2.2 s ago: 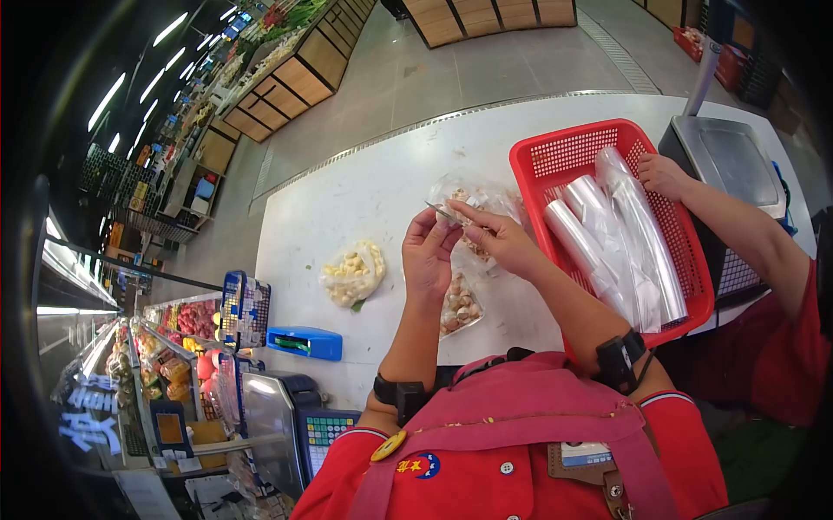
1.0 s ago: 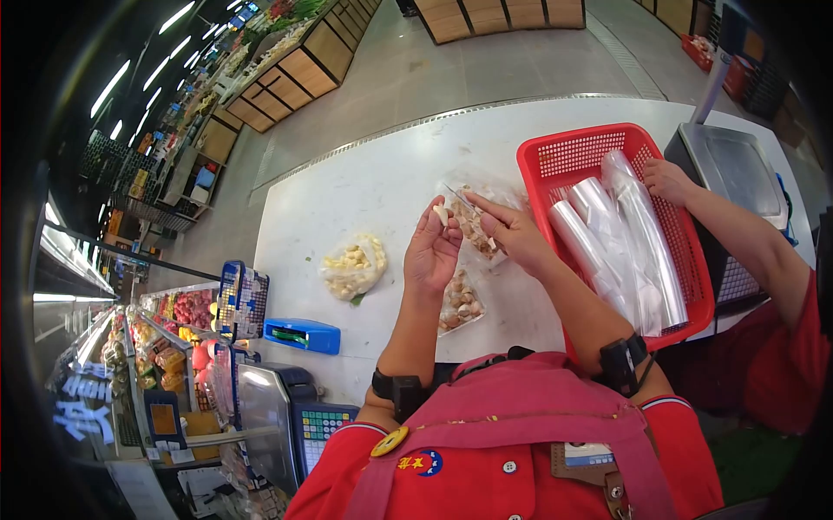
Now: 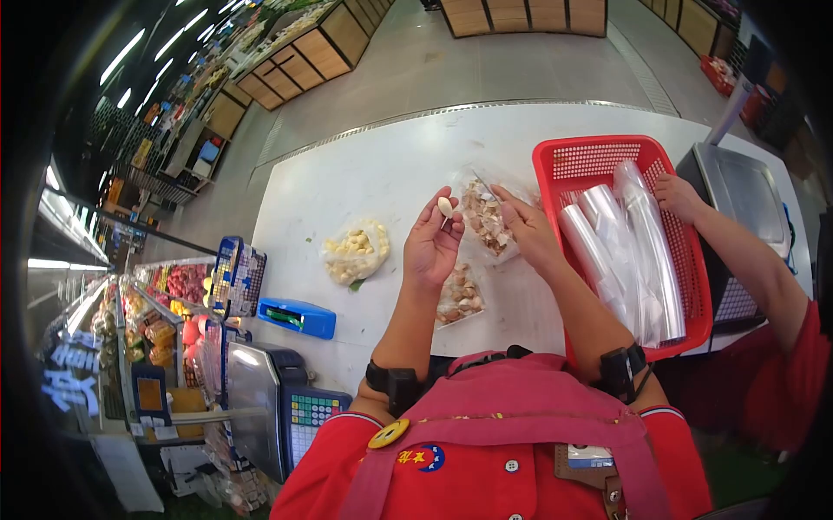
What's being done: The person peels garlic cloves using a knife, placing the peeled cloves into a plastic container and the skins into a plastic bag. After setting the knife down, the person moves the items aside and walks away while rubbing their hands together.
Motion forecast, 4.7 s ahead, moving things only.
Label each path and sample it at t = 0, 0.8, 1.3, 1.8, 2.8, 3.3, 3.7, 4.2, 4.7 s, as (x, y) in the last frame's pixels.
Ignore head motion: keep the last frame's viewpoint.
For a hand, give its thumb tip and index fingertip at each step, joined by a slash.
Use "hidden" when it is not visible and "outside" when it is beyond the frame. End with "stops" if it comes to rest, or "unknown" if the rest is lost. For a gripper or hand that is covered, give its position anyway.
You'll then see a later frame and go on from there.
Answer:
small black knife: (492, 192) (513, 202) (507, 201) (515, 190) (515, 192) (513, 211) (502, 206) stops
garlic clove: hidden hidden (426, 269) (484, 220) (487, 221) (458, 210) (483, 218) (490, 220) (470, 213)
left hand: (434, 207)/(444, 190) (430, 280)/(431, 275) (425, 277)/(421, 270) (486, 227)/(482, 215) (480, 222)/(474, 216) (453, 213)/(455, 201) (482, 224)/(479, 211) (489, 226)/(488, 216) (465, 216)/(469, 206)
right hand: (499, 209)/(495, 189) (504, 217)/(512, 218) (510, 218)/(514, 209) (496, 219)/(495, 216) (501, 218)/(503, 220) (506, 220)/(510, 219) (497, 221)/(497, 215) (498, 222)/(500, 221) (500, 220)/(505, 211)

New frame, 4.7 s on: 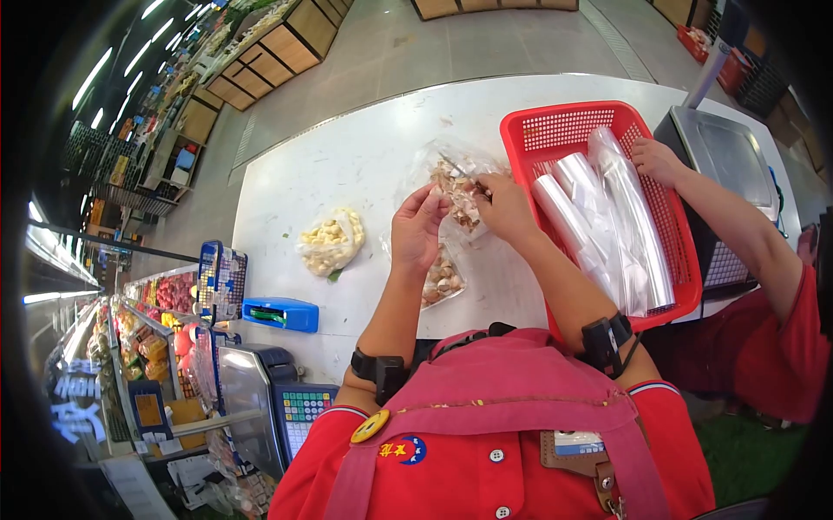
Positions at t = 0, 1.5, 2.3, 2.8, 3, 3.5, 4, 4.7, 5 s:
small black knife: (469, 178) (456, 182) (464, 181) (437, 193) (440, 188) (460, 177) (435, 197) (454, 180) (456, 178)
left hand: (430, 195)/(434, 184) (436, 194)/(431, 175) (440, 199)/(430, 186) (434, 197)/(427, 188) (438, 197)/(431, 190) (428, 191)/(418, 181) (426, 201)/(423, 188) (435, 196)/(424, 186) (425, 194)/(414, 181)
right hand: (469, 195)/(474, 186) (466, 187)/(451, 177) (461, 199)/(469, 187) (454, 206)/(438, 182) (456, 201)/(441, 181) (468, 187)/(458, 170) (451, 211)/(434, 184) (463, 190)/(450, 175) (460, 191)/(450, 170)

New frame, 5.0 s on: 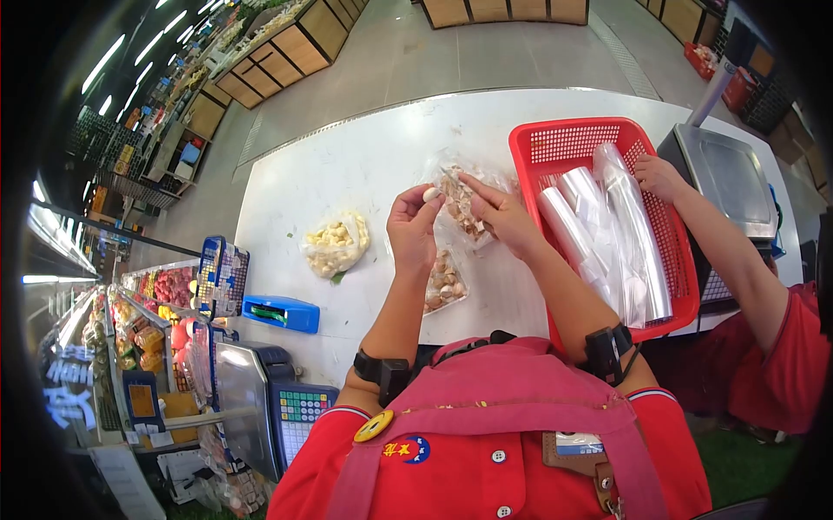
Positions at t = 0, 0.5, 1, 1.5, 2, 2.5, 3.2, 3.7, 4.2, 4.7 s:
small black knife: (466, 186) (454, 192) (466, 196) (449, 195) (444, 199) (443, 202) (442, 203) (444, 197) stops
left hand: (436, 200)/(426, 187) (446, 203)/(436, 195) (442, 199)/(443, 188) (421, 198)/(422, 194) (424, 199)/(426, 197) (420, 198)/(426, 192) (424, 201)/(425, 194) (426, 200)/(427, 195) (422, 196)/(422, 192) (422, 197)/(430, 193)
right hand: (470, 199)/(461, 178) (467, 208)/(454, 185) (477, 195)/(457, 188) (464, 208)/(453, 180) (461, 215)/(446, 189) (463, 217)/(446, 191) (461, 221)/(443, 194) (463, 214)/(446, 189) stops

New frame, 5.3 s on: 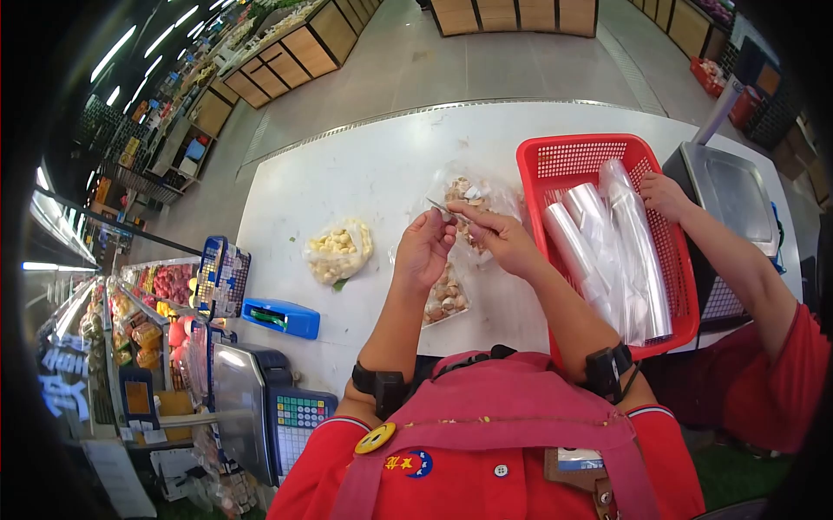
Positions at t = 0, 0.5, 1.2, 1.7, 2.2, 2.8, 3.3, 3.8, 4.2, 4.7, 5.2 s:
small black knife: (452, 212) (467, 203) (463, 202) (453, 217) (460, 210) (482, 203) (484, 201) (496, 195) stops
garlic clove: (445, 217) (445, 214) (441, 210) (441, 213) (445, 212) (434, 211) (446, 212) (452, 214) (453, 211) (445, 217) (334, 245)
left hand: (431, 209)/(442, 211) (432, 214)/(443, 207) (435, 216)/(444, 202) (436, 214)/(444, 199) (439, 213)/(447, 199) (424, 213)/(431, 205) (444, 214)/(443, 202) (440, 209)/(452, 203) (445, 218)/(447, 204) (440, 221)/(441, 212) (335, 245)/(331, 241)
right hand: (469, 229)/(453, 207) (481, 220)/(467, 197) (479, 221)/(464, 200) (474, 235)/(454, 208) (475, 226)/(458, 206) (475, 220)/(476, 204) (482, 218)/(493, 215) (486, 214)/(493, 210) (481, 215)/(486, 210) (490, 214)/(494, 214) (483, 218)/(489, 220)

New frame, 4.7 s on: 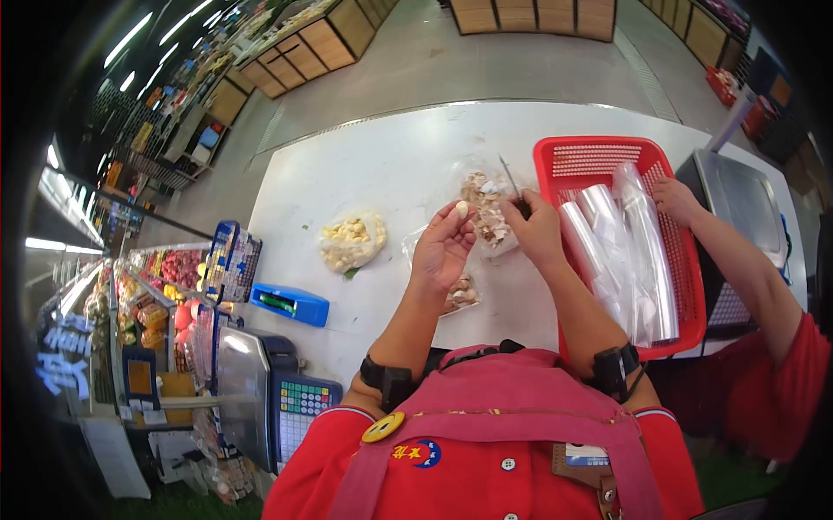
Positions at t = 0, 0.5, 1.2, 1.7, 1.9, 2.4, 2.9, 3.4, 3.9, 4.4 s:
small black knife: (514, 186) (511, 191) (505, 195) (506, 193) (511, 188) (489, 213) (499, 207) (496, 200) (501, 201) (515, 190)
garlic clove: (462, 208) (348, 233) hidden hidden hidden hidden hidden hidden hidden hidden
garlic clove: hidden hidden hidden (465, 204) (493, 204) (475, 220) (488, 217) (466, 212) (475, 214) (487, 219)
left hand: (456, 212)/(458, 203) (349, 233)/(345, 228) (447, 270)/(445, 266) (457, 203)/(462, 196) (489, 206)/(490, 197) (479, 222)/(487, 217) (484, 223)/(491, 211) (473, 211)/(464, 207) (478, 212)/(472, 207) (494, 225)/(489, 210)
right hand: (506, 207)/(510, 208) (499, 210)/(505, 213) (505, 211)/(515, 210) (497, 211)/(505, 205) (499, 207)/(502, 200) (505, 224)/(497, 210) (486, 221)/(497, 224) (500, 210)/(506, 206) (494, 211)/(503, 214) (494, 210)/(495, 212)

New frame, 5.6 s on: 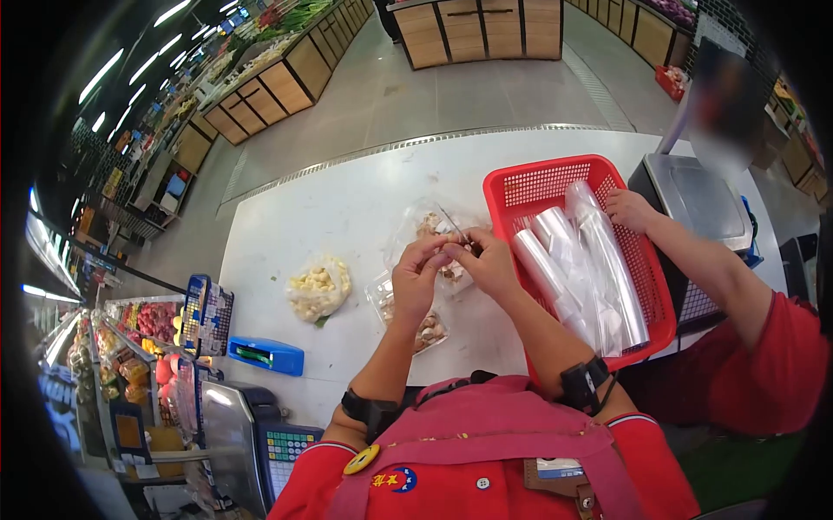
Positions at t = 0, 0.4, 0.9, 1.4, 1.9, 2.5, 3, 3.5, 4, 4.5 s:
small black knife: (459, 231) (472, 221) (456, 247) (460, 230) (453, 226) (471, 223) (459, 227) (450, 231) stops
garlic clove: (445, 251) (436, 248) (441, 256) (443, 254) (433, 249) (414, 244) (430, 251) stops
left hand: (441, 254)/(442, 236) (435, 252)/(437, 238) (440, 259)/(435, 249) (441, 258)/(442, 251) (432, 254)/(436, 245) (414, 247)/(415, 232) (429, 257)/(428, 244) stops
right hand: (450, 248)/(453, 246) (467, 235)/(473, 234) (445, 255)/(450, 251) (451, 254)/(455, 251) (440, 251)/(445, 246) (451, 240)/(455, 244) (452, 247)/(451, 245) (433, 247)/(440, 247) stops

